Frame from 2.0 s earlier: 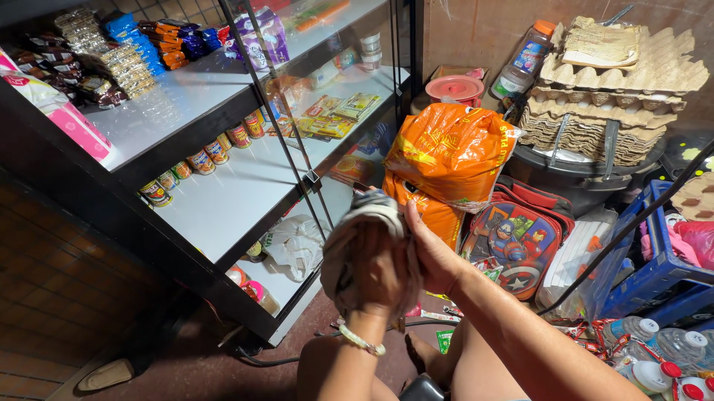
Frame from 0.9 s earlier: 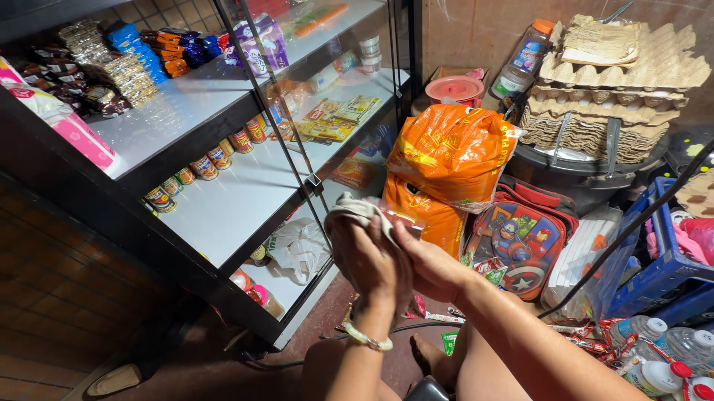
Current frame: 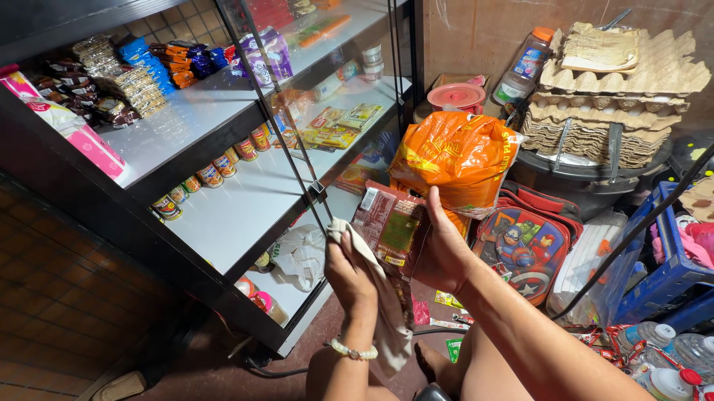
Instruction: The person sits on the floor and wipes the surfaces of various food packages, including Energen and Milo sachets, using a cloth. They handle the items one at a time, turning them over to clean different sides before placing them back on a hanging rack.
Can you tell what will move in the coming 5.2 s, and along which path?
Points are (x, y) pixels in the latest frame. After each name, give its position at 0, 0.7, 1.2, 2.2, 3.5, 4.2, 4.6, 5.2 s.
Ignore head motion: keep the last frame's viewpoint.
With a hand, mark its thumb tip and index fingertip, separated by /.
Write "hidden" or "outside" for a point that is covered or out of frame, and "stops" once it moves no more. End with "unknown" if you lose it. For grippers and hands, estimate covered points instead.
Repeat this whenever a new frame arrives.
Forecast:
beige cloth with blue checkered patch: (382, 292) (381, 261) (382, 266) (371, 247) (383, 255) (365, 239) (372, 230) (335, 238)
strip of brown Energen sachets: (390, 228) (388, 225) (393, 235) (396, 239) (402, 238) (406, 240) (420, 326) (388, 246)
left hand: (343, 235)/(348, 232) (386, 262)/(368, 241) (364, 243)/(359, 231) (373, 233)/(368, 226) (373, 218)/(374, 214) (394, 226)/(397, 215) (415, 240)/(408, 218) (360, 220)/(361, 214)
right hand: (434, 188)/(377, 201) (416, 216)/(367, 220) (424, 207)/(374, 223) (416, 224)/(368, 242) (410, 270)/(412, 212) (416, 201)/(386, 198) (415, 200)/(377, 196) (409, 203)/(366, 213)

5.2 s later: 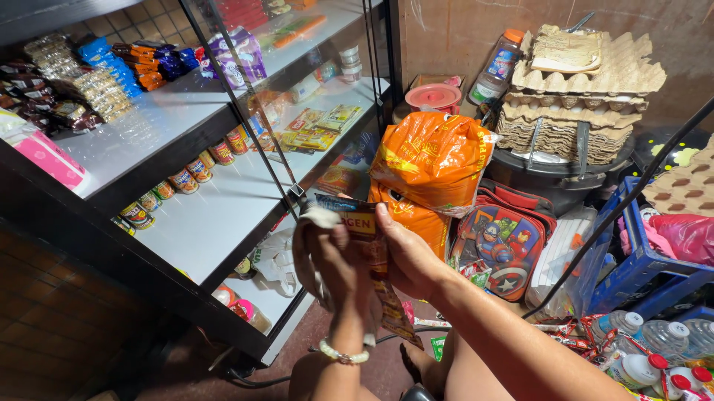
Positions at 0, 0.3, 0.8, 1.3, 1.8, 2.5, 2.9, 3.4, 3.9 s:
beige cloth with blue checkered patch: (312, 245) (350, 302) (340, 253) (345, 239) (331, 248) (355, 304) (327, 258) (356, 199) (382, 87)
strip of brown Energen sachets: (366, 251) (363, 246) (366, 191) (374, 183) (358, 191) (358, 239) (370, 211) (373, 149) (400, 18)
left hand: (337, 226)/(338, 219) (312, 220)/(327, 229) (380, 244)/(374, 230) (392, 249)/(378, 226) (365, 240)/(358, 230) (298, 219)/(304, 219) (347, 241)/(338, 244) (356, 164)/(354, 155) (385, 47)/(387, 44)
right hand: (385, 207)/(343, 218) (380, 218)/(340, 223) (385, 214)/(343, 234) (389, 207)/(341, 233) (377, 216)/(337, 231) (373, 230)/(337, 238) (390, 191)/(348, 204) (380, 98)/(360, 115) outside

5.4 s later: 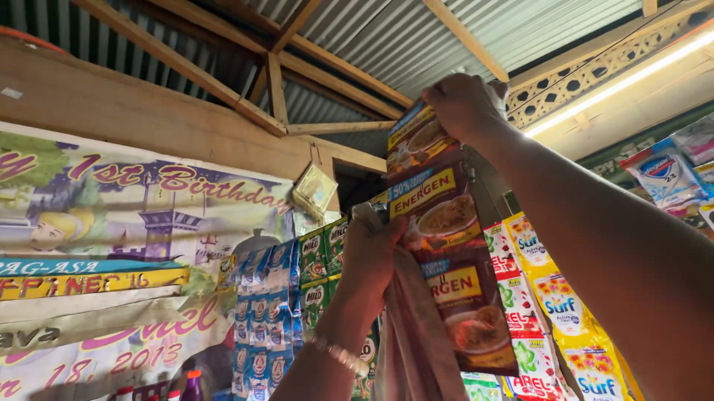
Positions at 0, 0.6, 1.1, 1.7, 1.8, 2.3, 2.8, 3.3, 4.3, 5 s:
beige cloth with blue checkered patch: (411, 323) (427, 311) (417, 315) (327, 338) (320, 343) outside outside hidden hidden hidden
strip of brown Energen sachets: (444, 228) (452, 220) (464, 213) (440, 242) (436, 242) (452, 245) (452, 245) hidden hidden hidden
left hand: (402, 217)/(400, 219) (398, 193)/(383, 195) (387, 204)/(377, 207) (323, 238)/(320, 237) (313, 244)/(309, 245) (240, 294)/(237, 291) outside outside unknown
right hand: (425, 90)/(434, 102) (423, 109)/(459, 138) (434, 140)/(437, 121) (416, 172)/(423, 139) (412, 176)/(419, 142) (263, 296)/(251, 257) outside outside unknown

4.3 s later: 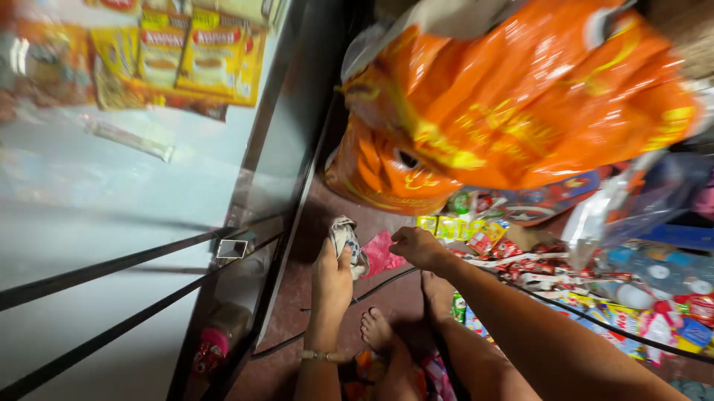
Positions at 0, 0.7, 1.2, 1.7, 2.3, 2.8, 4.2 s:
beige cloth with blue checkered patch: (346, 245) (332, 255) (332, 276) (374, 291) (353, 275) (339, 272) (350, 286)
strip of brown Energen sachets: hidden (350, 229) (345, 251) (376, 265) (364, 253) (354, 261) (373, 271)
left hand: (348, 246)/(343, 240) (337, 269)/(337, 270) (332, 275)/(327, 267) (401, 310)/(384, 280) (372, 290)/(353, 249) (359, 293)/(341, 255) (375, 300)/(351, 261)
right hand: (393, 250)/(395, 240) (362, 237)/(368, 218) (354, 250)/(358, 246) (401, 272)/(368, 272) (388, 257)/(350, 258) (371, 268)/(339, 263) (392, 258)/(353, 259)

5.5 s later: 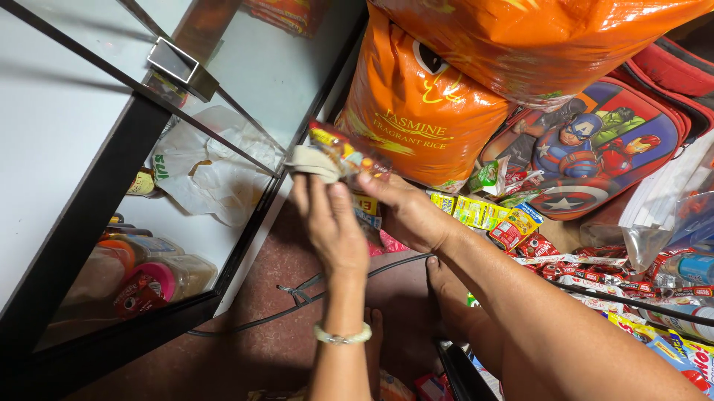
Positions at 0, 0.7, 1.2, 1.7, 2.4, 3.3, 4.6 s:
beige cloth with blue checkered patch: (315, 169) (354, 181) (344, 171) (344, 251) (323, 185) (316, 183) (357, 186)
strip of brown Energen sachets: (349, 165) (346, 142) (331, 225) (347, 192) (354, 175) (354, 179) (351, 139)
left hand: (336, 184)/(322, 158) (403, 200)/(390, 162) (381, 197)/(363, 160) (288, 189)/(288, 184) (350, 192)/(329, 169) (344, 193)/(331, 164) (418, 217)/(403, 172)
right hand: (367, 172)/(337, 163) (420, 140)/(347, 170) (402, 142)/(334, 163) (356, 194)/(326, 210) (393, 135)/(333, 159) (381, 152)/(334, 170) (414, 129)/(341, 170)

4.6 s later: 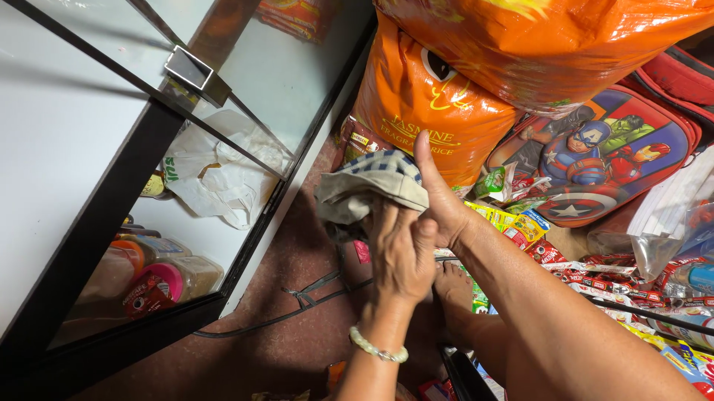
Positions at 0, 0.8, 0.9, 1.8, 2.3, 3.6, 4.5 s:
beige cloth with blue checkered patch: (368, 192) (363, 186) (355, 184) (355, 199) (358, 200) (336, 187) (357, 209)
strip of brown Energen sachets: (363, 145) (342, 145) (388, 176) (372, 138) (386, 128) (377, 130) (380, 145)
left hand: (429, 223)/(413, 179) (415, 223)/(399, 180) (390, 208)/(371, 174) (411, 219)/(378, 179) (416, 226)/(382, 183) (382, 206)/(365, 170) (376, 211)/(342, 185)
right hand: (424, 137)/(351, 175) (410, 144)/(346, 174) (406, 146)/(344, 171) (389, 160)/(347, 193) (414, 136)/(352, 165) (396, 147)/(345, 171) (444, 112)/(379, 117)

